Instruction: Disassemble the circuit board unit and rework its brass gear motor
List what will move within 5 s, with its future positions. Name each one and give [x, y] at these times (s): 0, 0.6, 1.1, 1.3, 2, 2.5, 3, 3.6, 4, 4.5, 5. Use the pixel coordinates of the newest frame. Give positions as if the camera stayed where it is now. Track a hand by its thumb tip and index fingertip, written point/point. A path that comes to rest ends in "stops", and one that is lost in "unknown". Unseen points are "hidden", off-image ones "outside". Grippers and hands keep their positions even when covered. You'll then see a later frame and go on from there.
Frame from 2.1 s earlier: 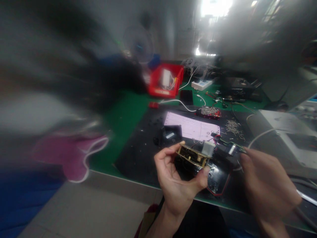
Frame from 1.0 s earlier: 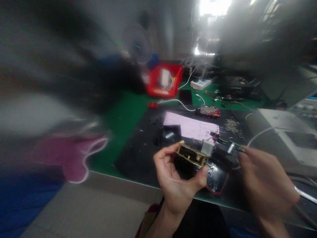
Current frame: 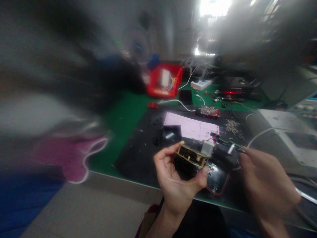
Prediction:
brass gearbox with motor: [193, 155] [193, 155] [193, 155] [193, 155] [189, 150] [190, 150] [190, 151] [192, 154] [192, 154] [194, 155] [217, 173]
left hand: [206, 170]/[175, 151] [206, 170]/[174, 152] [206, 170]/[174, 151] [205, 170]/[174, 151] [192, 159]/[173, 148] [193, 159]/[172, 148] [194, 160]/[172, 149] [203, 166]/[174, 150] [204, 167]/[175, 151] [207, 170]/[175, 152] [225, 196]/[195, 174]

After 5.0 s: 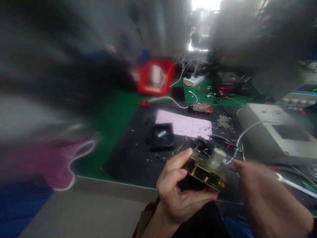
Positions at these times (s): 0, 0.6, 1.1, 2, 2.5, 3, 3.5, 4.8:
brass gearbox with motor: [207, 170] [216, 182] [217, 181] [227, 117] [233, 110] [224, 114] [222, 116] [221, 113]
green circuit board: [219, 143] [220, 147] [220, 147] [218, 138] [216, 135] [214, 138] [219, 136] [217, 135]
left hand: [215, 191]/[184, 173] [213, 200]/[201, 202] [216, 199]/[205, 198] [231, 135]/[214, 100] [228, 123]/[228, 96] [217, 123]/[228, 105] [213, 121]/[230, 108] unknown

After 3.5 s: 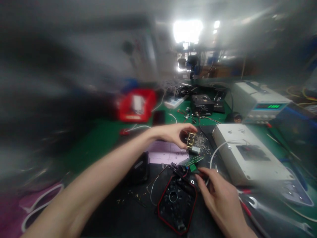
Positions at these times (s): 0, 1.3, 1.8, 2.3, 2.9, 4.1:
small silver DC motor: hidden hidden [265, 64] [199, 135] [173, 154] [176, 152]
right hand: [202, 178]/[200, 172] [269, 79]/[276, 82] [262, 68]/[266, 70] [200, 144]/[195, 132] [178, 161]/[176, 146] [183, 153]/[169, 155]

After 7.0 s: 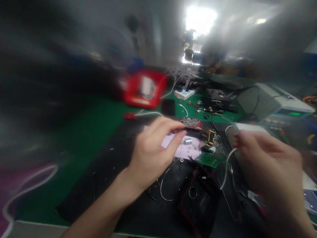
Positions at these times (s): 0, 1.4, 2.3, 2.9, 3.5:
small silver DC motor: [187, 141] [220, 143] [229, 139] stops
left hand: [181, 135]/[183, 127] [214, 147]/[220, 137] [223, 148]/[226, 129] [223, 150]/[225, 128] [222, 151]/[225, 128]
right hand: [240, 134]/[240, 139] [222, 144]/[218, 138] [231, 149]/[226, 134] [225, 149]/[225, 134] [230, 146]/[225, 134]

